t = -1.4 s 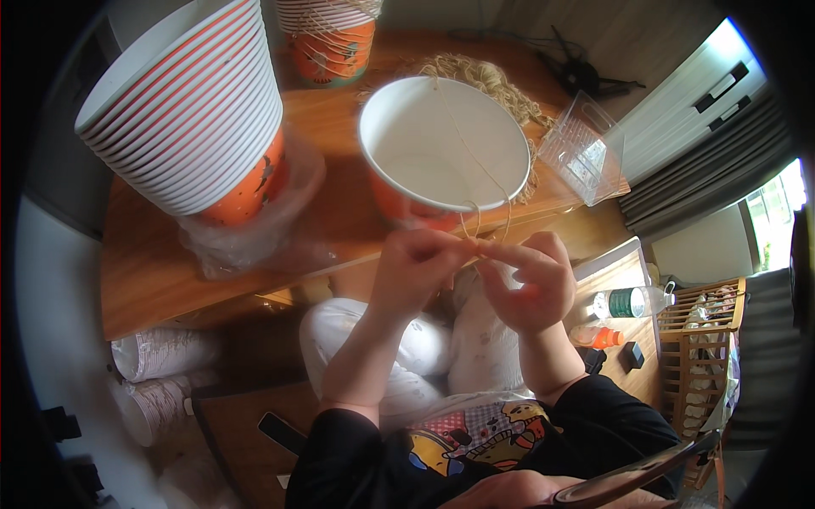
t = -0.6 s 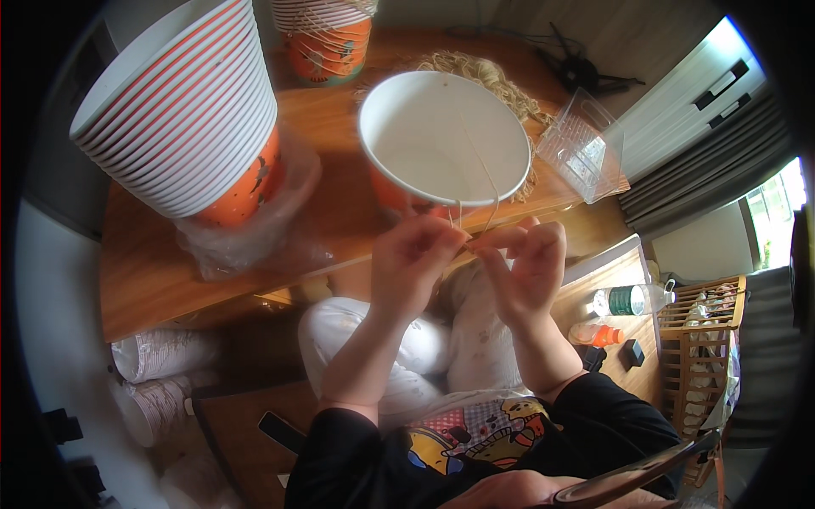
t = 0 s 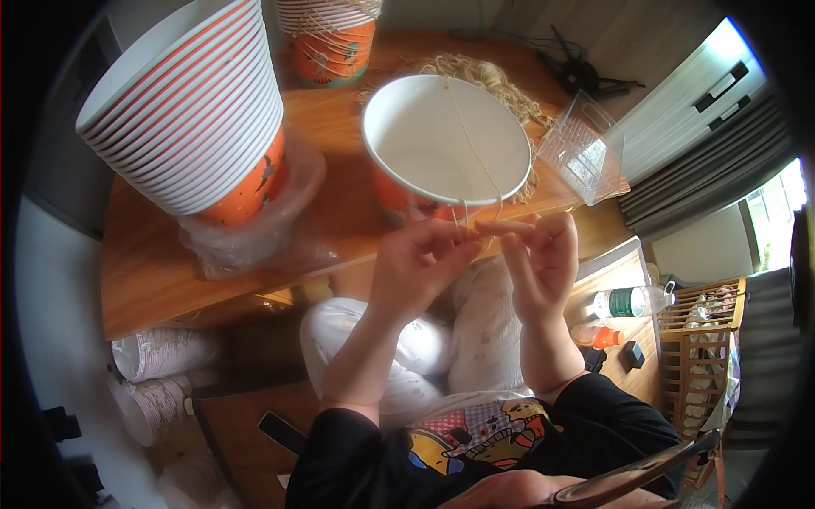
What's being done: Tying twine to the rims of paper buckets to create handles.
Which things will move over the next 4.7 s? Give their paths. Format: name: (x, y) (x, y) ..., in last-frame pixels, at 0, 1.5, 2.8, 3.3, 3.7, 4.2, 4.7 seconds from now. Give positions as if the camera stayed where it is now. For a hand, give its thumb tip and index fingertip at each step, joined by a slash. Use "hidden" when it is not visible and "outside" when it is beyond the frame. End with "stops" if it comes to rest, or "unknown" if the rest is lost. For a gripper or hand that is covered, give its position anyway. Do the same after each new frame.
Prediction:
strand of twine: (497, 197) (503, 205) (517, 200) (512, 200) (512, 200) (519, 206) (522, 209)
left hand: (470, 246)/(468, 238) (474, 268)/(477, 252) (468, 247)/(468, 239) (449, 241)/(461, 225) (454, 238)/(475, 231) (450, 240)/(467, 232) (448, 241)/(469, 239)
right hand: (498, 236)/(533, 242) (494, 255)/(523, 248) (485, 265)/(487, 253) (488, 269)/(487, 262) (486, 260)/(489, 248) (474, 281)/(470, 277) (474, 287)/(472, 282)

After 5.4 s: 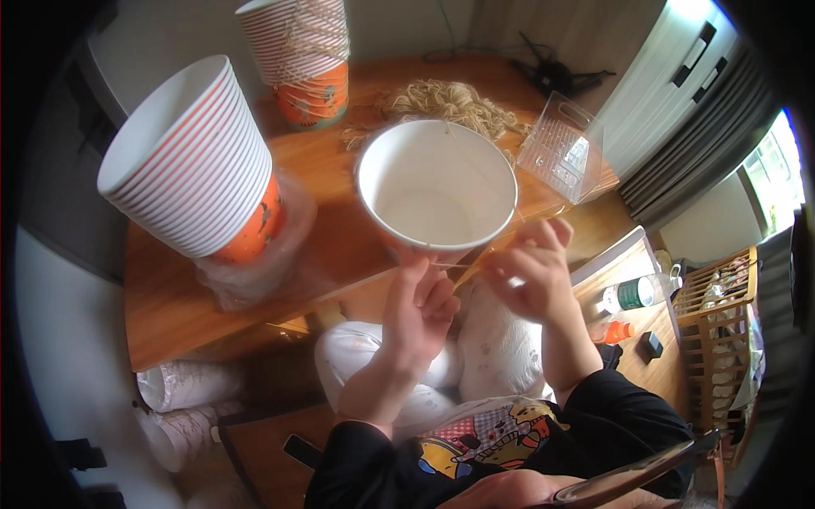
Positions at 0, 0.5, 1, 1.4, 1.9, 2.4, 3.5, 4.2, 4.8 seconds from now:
orange and white paper bucket: (434, 191) (434, 191) (434, 189) (428, 181) (387, 50) outside outside outside outside
strand of twine: (516, 216) (492, 248) (492, 248) (479, 256) (494, 110) outside hidden hidden hidden
left hand: (421, 251)/(430, 259) (389, 246)/(405, 244) (392, 207)/(391, 188) (385, 207)/(385, 193) (290, 123)/(302, 106) outside outside (269, 2)/(249, 15) outside/(263, 7)
right hand: (486, 270)/(491, 262) (495, 232)/(499, 217) (543, 318)/(547, 306) (528, 334)/(531, 327) (390, 388)/(385, 385) (394, 341)/(386, 322) (388, 340)/(382, 323) stops

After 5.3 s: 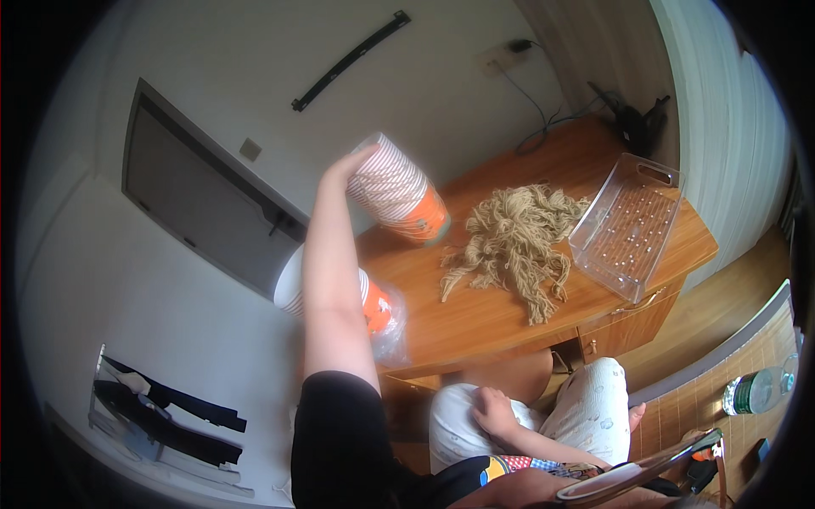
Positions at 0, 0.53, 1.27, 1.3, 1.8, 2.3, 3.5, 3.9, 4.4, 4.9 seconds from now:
orange and white paper bucket: (289, 277) (289, 277) (289, 277) (289, 277) (289, 277) (289, 277) (291, 273) (291, 271) (287, 265) (276, 267)
left hand: (378, 144)/(384, 157) (388, 153)/(369, 150) (389, 151)/(372, 157) (385, 150)/(371, 156) (317, 248)/(311, 232) (277, 312)/(275, 305) (280, 297)/(277, 296) (276, 291)/(272, 291) (268, 286)/(264, 287) (246, 279)/(243, 278)

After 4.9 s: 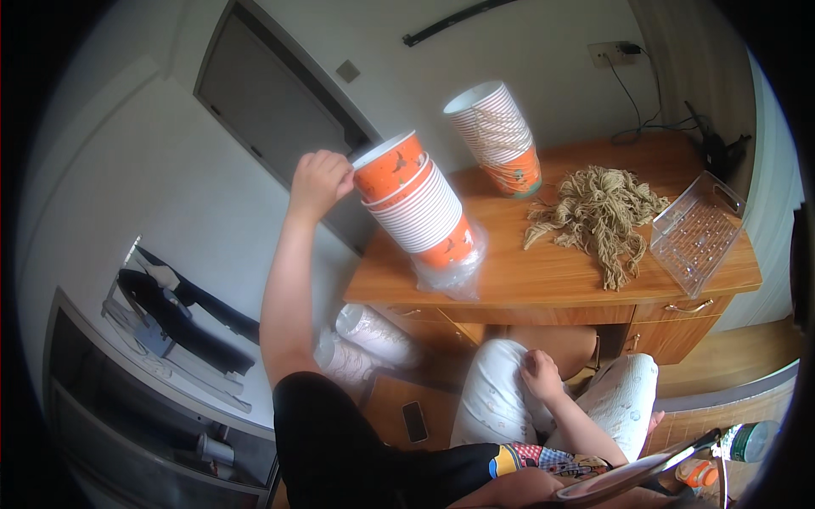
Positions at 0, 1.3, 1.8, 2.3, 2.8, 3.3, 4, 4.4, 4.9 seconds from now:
orange and white paper bucket: (390, 167) (456, 198) (505, 270) (526, 264) (534, 268) (523, 256) stops
left hand: (348, 174)/(346, 171) (423, 127)/(419, 100) (540, 222)/(539, 223) (561, 227)/(557, 229) (564, 217)/(553, 202) (444, 415)/(437, 420) (414, 488)/(404, 476) (610, 310)/(613, 289) (638, 285)/(638, 281)
right hand: (525, 369)/(529, 357) (524, 371)/(530, 360) (523, 376)/(530, 365) (521, 379)/(527, 366) (637, 296)/(644, 286) (646, 274)/(649, 273) (656, 269)/(660, 268) (658, 279)/(663, 281) (656, 288)/(658, 288)

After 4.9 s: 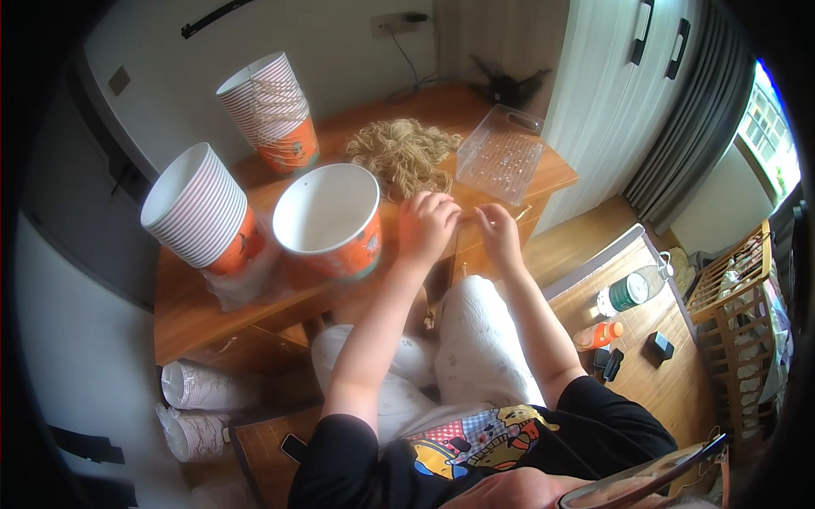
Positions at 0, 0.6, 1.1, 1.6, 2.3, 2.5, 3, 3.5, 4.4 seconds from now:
strand of twine: (467, 213) (454, 208) (457, 221) (497, 272) (540, 332) (527, 319) (424, 275) (411, 293) (396, 284)
left hand: (457, 214)/(456, 210) (450, 213)/(448, 210) (445, 206)/(440, 203) (446, 208)/(440, 207) (473, 203)/(455, 186) (515, 289)/(517, 263) (414, 278)/(427, 290) (406, 288)/(417, 285) (392, 293)/(397, 292)
right hand: (475, 211)/(476, 212) (462, 213)/(463, 207) (469, 228)/(472, 223) (524, 308)/(526, 306) (556, 336)/(557, 336) (512, 316)/(514, 311) (426, 287)/(424, 271) (413, 278)/(421, 252) (391, 282)/(407, 247)

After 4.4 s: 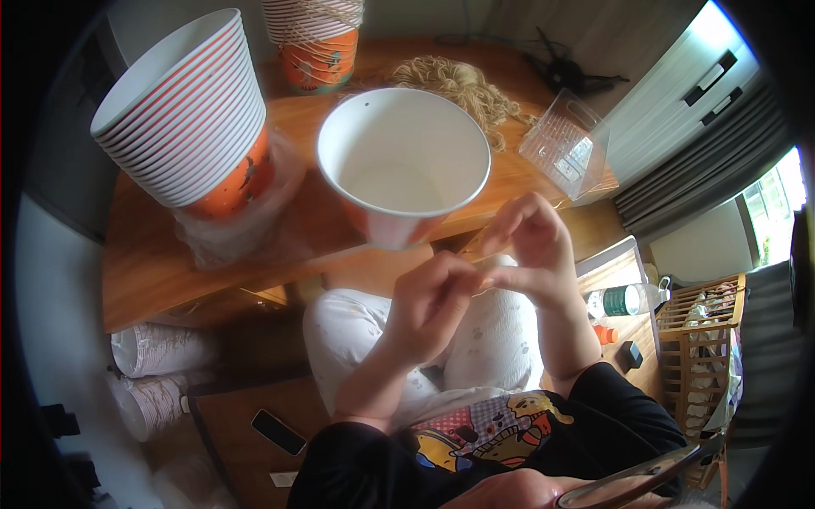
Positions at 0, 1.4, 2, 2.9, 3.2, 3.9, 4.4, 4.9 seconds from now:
orange and white paper bucket: (402, 165) (399, 172) (415, 166) stops
strand of twine: (481, 270) (428, 245) (425, 240) (442, 239) stops
left hand: (469, 280)/(474, 278) (421, 254)/(416, 259) (423, 240)/(419, 240) (437, 261)/(440, 247) (436, 256)/(443, 250) (444, 259)/(448, 248) (443, 262)/(448, 250) (440, 265)/(440, 253)
right hand: (482, 268)/(510, 228) (443, 239)/(432, 218) (440, 238)/(418, 213) (444, 307)/(458, 277) (451, 295)/(468, 268) (445, 329)/(452, 310) (453, 275)/(464, 261) (452, 266)/(464, 254)

